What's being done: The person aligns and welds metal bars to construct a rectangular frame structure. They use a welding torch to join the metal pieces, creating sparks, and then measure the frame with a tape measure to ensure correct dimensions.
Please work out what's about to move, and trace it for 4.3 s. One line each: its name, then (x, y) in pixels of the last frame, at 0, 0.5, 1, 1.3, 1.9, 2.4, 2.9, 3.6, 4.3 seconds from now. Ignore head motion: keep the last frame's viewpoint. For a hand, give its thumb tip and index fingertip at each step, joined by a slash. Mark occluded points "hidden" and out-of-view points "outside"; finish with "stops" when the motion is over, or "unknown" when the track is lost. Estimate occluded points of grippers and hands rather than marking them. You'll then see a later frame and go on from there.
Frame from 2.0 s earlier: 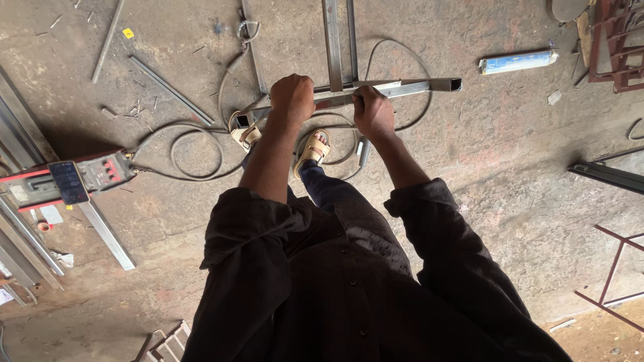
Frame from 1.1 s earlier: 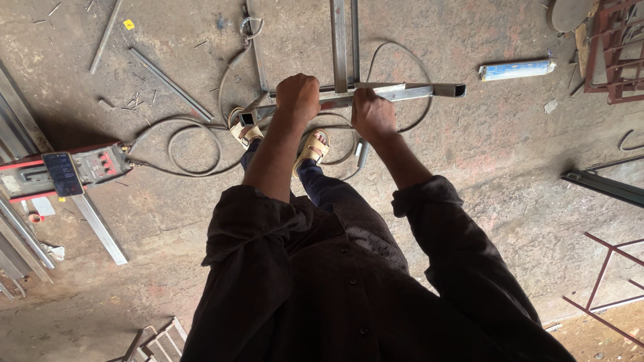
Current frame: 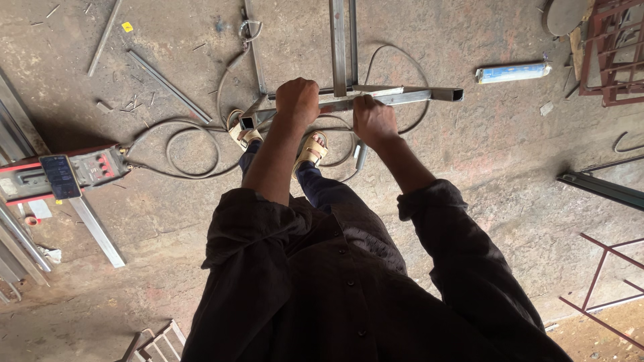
blue tape measure: (323, 99) (324, 99) (322, 99) (340, 175) (348, 160) (313, 99) (292, 118) (296, 123) (303, 116)
left hand: (310, 102)/(309, 99) (311, 101)/(312, 96) (313, 110)/(309, 101) (342, 157)/(343, 161) (351, 139)/(350, 142) (305, 94)/(301, 91) (298, 99)/(296, 95) (303, 105)/(299, 100) (303, 100)/(301, 96)
right hand: (365, 107)/(361, 109) (366, 146)/(365, 146) (373, 145)/(376, 145) (381, 149)/(383, 150) (378, 140)/(379, 138) (379, 149)/(380, 149) (381, 143)/(382, 142) (373, 138)/(374, 138) (357, 119)/(355, 124)

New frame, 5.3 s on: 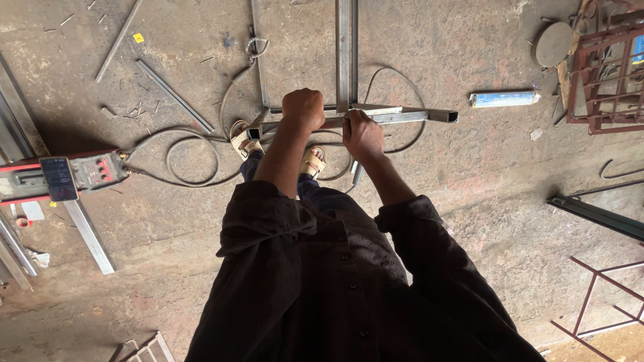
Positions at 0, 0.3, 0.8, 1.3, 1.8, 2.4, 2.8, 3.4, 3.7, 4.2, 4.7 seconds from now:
blue tape measure: (328, 115) (330, 113) (334, 114) (343, 114) (341, 113) (350, 126) (349, 155) (365, 171) (479, 271) (349, 331) (355, 325)
black welding electrode holder: (357, 173) (357, 173) (357, 173) (357, 173) (357, 173) (357, 173) (357, 173) (357, 173) (357, 173) (357, 173) (384, 215)
square-tube steel frame: (343, 86) (344, 86) (346, 88) (351, 89) (350, 89) (365, 81) stops
left hand: (314, 114)/(313, 110) (316, 114)/(314, 111) (317, 117)/(313, 113) (315, 114)/(315, 111) (317, 118)/(315, 113) (313, 117)/(312, 112) (308, 114)/(306, 112) (310, 106)/(307, 102) (334, 144)/(330, 137) (303, 220)/(306, 223) (305, 227)/(306, 220)
right hand: (345, 119)/(350, 122) (345, 118)/(351, 120) (346, 127)/(350, 124) (352, 120)/(353, 126) (347, 119)/(351, 123) (356, 169)/(358, 169) (384, 188)/(382, 181) (396, 227)/(395, 216) (395, 243)/(394, 236) (360, 200)/(369, 196) (360, 200)/(370, 201)

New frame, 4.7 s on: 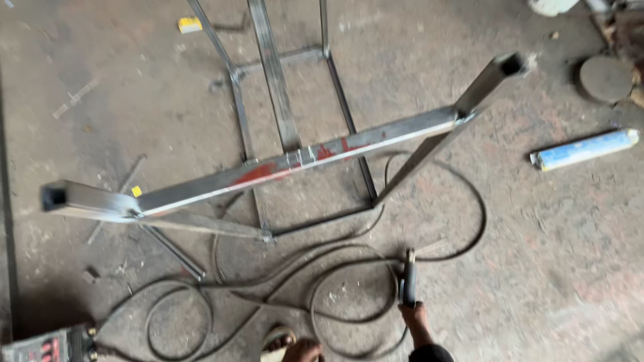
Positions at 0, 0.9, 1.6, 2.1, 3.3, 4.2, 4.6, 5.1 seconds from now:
blue tape measure: (336, 297) (372, 212) stops
black welding electrode holder: (410, 280) (574, 182) hidden hidden hidden (316, 109) (311, 101) (318, 100)
square-tube steel frame: (284, 116) (284, 116) (284, 116) (284, 116) (278, 19) outside outside outside
left hand: (323, 343)/(323, 332) (269, 250)/(270, 254) (51, 92)/(66, 110) (299, 100)/(294, 123) (317, 98)/(328, 144) (314, 96)/(321, 138) (312, 96)/(320, 133) (314, 91)/(319, 127)
right hand: (389, 292)/(405, 295) (519, 330)/(495, 322) (393, 356)/(435, 331) outside (147, 347)/(207, 357) (265, 168)/(270, 198) stops

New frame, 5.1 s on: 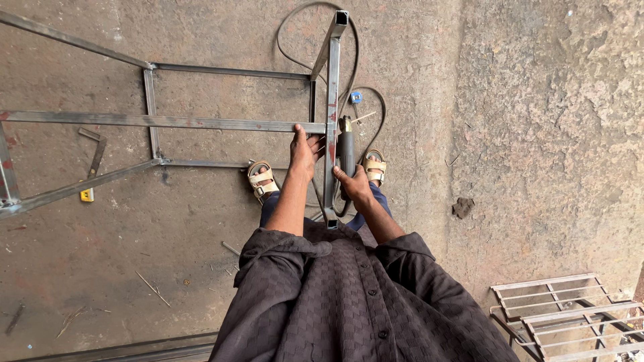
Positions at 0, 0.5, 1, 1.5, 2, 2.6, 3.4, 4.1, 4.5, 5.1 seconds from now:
black welding electrode holder: (346, 149) (353, 156) (360, 171) (379, 167) (375, 172) (375, 182) (370, 148) (430, 145) (429, 139) (411, 140)
square-tube steel frame: (186, 122) (202, 137) (192, 145) (156, 133) (149, 124) (157, 124) (199, 117) (208, 120) (190, 132) (182, 129)
left hand: (297, 127)/(309, 127) (301, 131)/(325, 135) (190, 147)/(174, 133) (57, 144)/outside (38, 154)/(5, 150) (47, 154)/(12, 150) (321, 135)/(336, 139) (304, 121)/(323, 120) (303, 132)/(324, 138) (312, 133)/(324, 134)
right hand: (334, 168)/(346, 171) (338, 175)/(350, 177) (345, 181)/(354, 180) (369, 182)/(371, 186) (368, 186)/(370, 187) (368, 186)/(366, 191) (361, 167)/(366, 169) (420, 163)/(422, 166) (419, 161)/(421, 162) (407, 170)/(412, 155)

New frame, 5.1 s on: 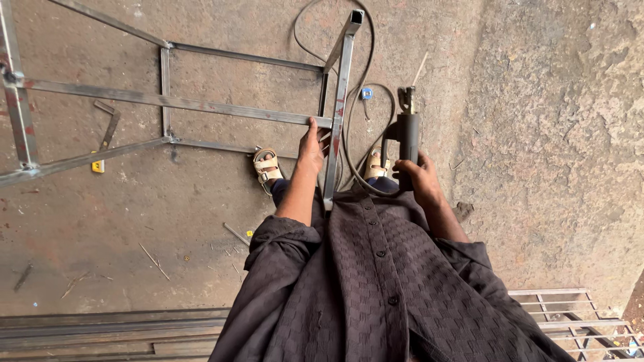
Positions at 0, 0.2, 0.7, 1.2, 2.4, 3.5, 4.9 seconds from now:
black welding electrode holder: (408, 135) (412, 136) (419, 139) (408, 161) (443, 161) (448, 161) (423, 156)
left hand: (311, 120)/(323, 123) (312, 121)/(325, 124) (311, 122)/(325, 125) (304, 118)/(324, 121) (314, 102)/(321, 115) (325, 108)/(324, 115) (326, 117)/(333, 117)
right hand: (400, 164)/(407, 150) (403, 166)/(408, 153) (407, 161)/(423, 146) (408, 180)/(423, 161) (433, 180)/(451, 170) (439, 179)/(457, 169) (419, 178)/(436, 161)

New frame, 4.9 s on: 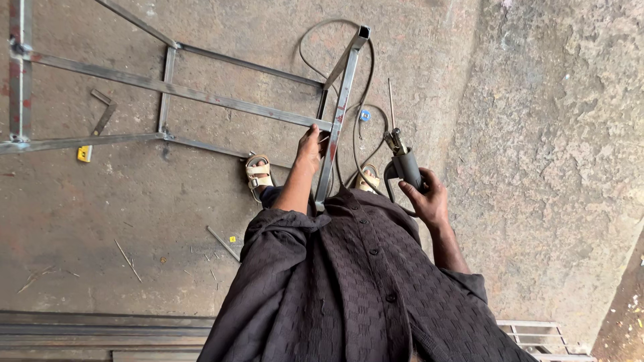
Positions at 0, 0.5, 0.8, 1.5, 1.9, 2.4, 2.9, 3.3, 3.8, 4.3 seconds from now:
black welding electrode holder: (406, 166) (410, 170) (404, 175) (394, 162) (387, 155) (378, 164) (396, 162) (389, 176) (385, 179) (385, 180)
right hand: (401, 186)/(418, 172) (406, 188)/(420, 172) (407, 195)/(415, 179) (396, 181)/(407, 166) (390, 172)/(403, 157) (383, 184)/(395, 164) (397, 183)/(408, 168) (396, 197)/(405, 178) (391, 199)/(400, 180) (390, 199)/(400, 180)

